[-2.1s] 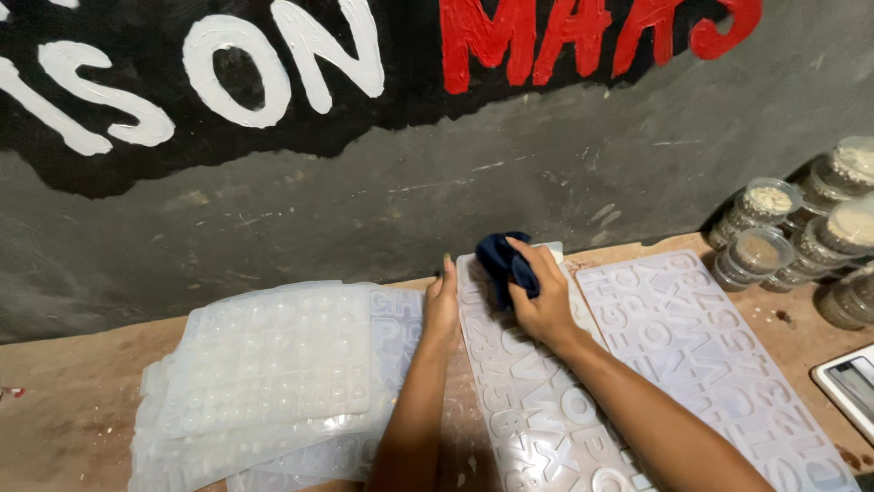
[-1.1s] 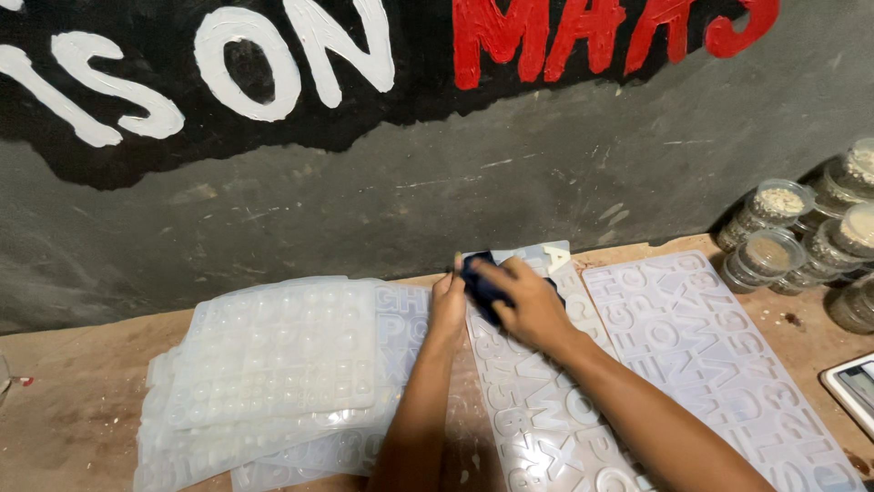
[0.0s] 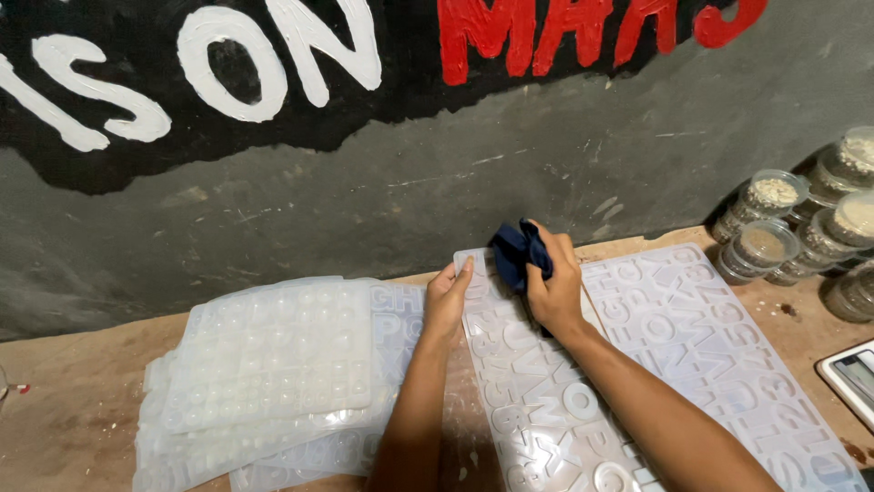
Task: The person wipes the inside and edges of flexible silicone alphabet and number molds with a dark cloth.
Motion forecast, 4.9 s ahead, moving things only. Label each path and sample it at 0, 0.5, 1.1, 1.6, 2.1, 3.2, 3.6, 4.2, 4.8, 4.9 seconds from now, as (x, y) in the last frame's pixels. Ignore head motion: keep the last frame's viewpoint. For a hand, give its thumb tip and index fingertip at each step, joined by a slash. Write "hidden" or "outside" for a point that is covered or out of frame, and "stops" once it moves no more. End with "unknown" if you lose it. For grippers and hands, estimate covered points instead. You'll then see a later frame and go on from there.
dark navy cloth: (519, 257) (498, 275) (488, 273) (492, 277) (482, 279) (487, 280) (490, 287) (495, 272) (494, 285) (496, 281)
left hand: (466, 261)/(471, 254) (453, 263)/(466, 259) (461, 262)/(474, 258) (446, 259)/(467, 260) (435, 253)/(458, 250) (455, 256)/(475, 256) (460, 255)/(477, 260) (471, 261)/(478, 257) (446, 259)/(456, 253) (447, 257)/(457, 252)
right hand: (535, 256)/(531, 220) (492, 300)/(492, 277) (492, 297)/(470, 258) (497, 284)/(491, 264) (478, 302)/(466, 272) (479, 303)/(467, 272) (484, 311)/(472, 284) (495, 296)/(477, 258) (485, 300)/(483, 280) (497, 288)/(496, 267)

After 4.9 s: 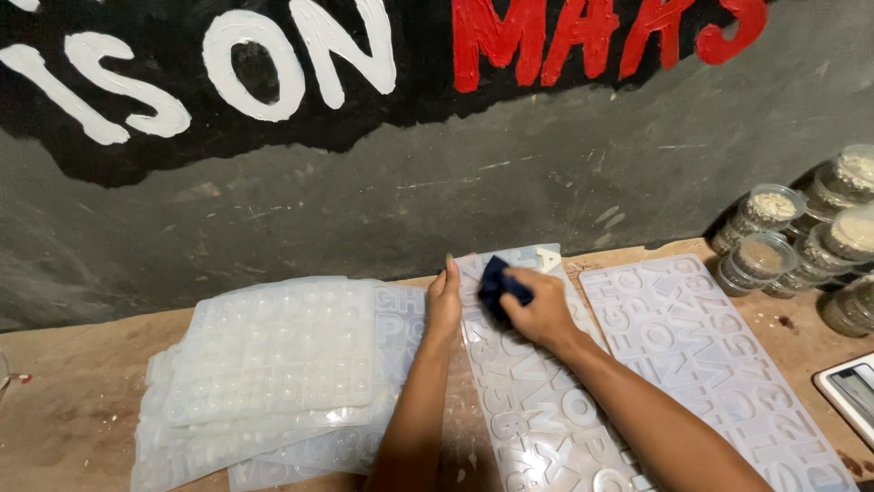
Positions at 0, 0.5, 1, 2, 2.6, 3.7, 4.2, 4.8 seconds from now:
left hand: (452, 262)/(462, 258) (460, 264)/(471, 258) (458, 264)/(463, 258) (453, 270)/(470, 268) (453, 270)/(469, 268) (461, 265)/(483, 272) (462, 265)/(486, 270) (458, 269)/(476, 269)
right hand: (500, 294)/(500, 273) (495, 290)/(486, 260) (495, 302)/(488, 298) (486, 318)/(468, 287) (491, 313)/(483, 292) (495, 305)/(477, 286) (500, 301)/(493, 287) (484, 310)/(465, 284)

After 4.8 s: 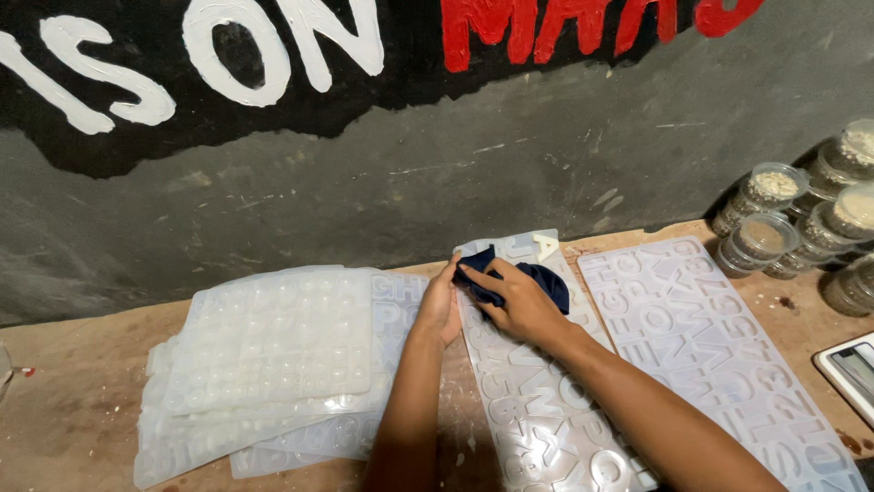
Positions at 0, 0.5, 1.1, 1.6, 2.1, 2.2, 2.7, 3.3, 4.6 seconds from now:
dark navy cloth: (505, 280) (508, 290) (512, 278) (514, 285) (523, 282) (531, 273) (526, 276) (533, 286) (517, 285)
right hand: (480, 295)/(461, 270) (475, 319)/(463, 294) (505, 285)/(500, 267) (487, 307)/(479, 294) (488, 302)/(501, 294) (509, 288)/(511, 276) (502, 296)/(485, 259) (491, 312)/(487, 295) (486, 318)/(468, 286)

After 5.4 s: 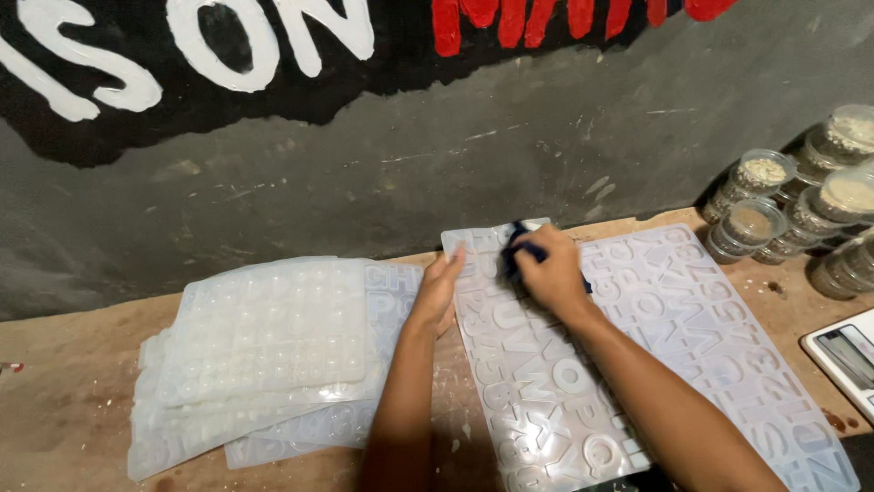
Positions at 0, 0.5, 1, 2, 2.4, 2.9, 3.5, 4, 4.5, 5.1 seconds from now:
dark navy cloth: (524, 256) (602, 213) (500, 245) (512, 283) (502, 280) (510, 285) (502, 280) (505, 282) (514, 265) (518, 288)
left hand: (456, 250)/(463, 245) (463, 242)/(472, 244) (454, 237)/(464, 234) (445, 239)/(453, 234) stops
right hand: (520, 252)/(514, 245) (623, 177)/(621, 165) (511, 260)/(498, 232) (483, 313)/(478, 297) (475, 307)/(461, 281) (479, 312)/(474, 296) (469, 302)/(461, 272) (482, 306)/(475, 284) (495, 273)/(497, 259) (490, 312)/(484, 300)

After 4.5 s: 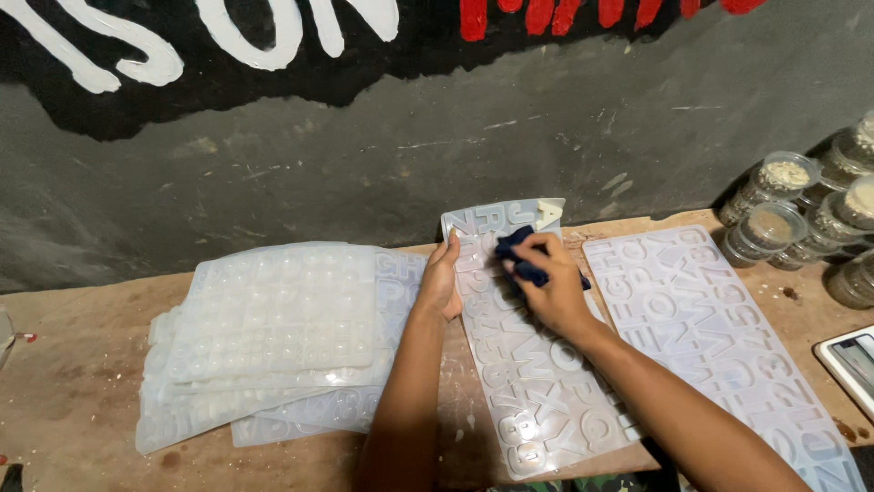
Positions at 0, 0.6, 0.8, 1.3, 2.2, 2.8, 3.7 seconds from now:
dark navy cloth: (527, 260) (529, 283) (531, 285) (517, 283) (530, 278) (508, 277) (511, 272)
right hand: (508, 267)/(509, 253) (500, 306)/(494, 294) (501, 310)/(496, 298) (492, 304)/(474, 284) (495, 308)/(490, 290) (474, 310)/(462, 280) (505, 267)/(498, 261)

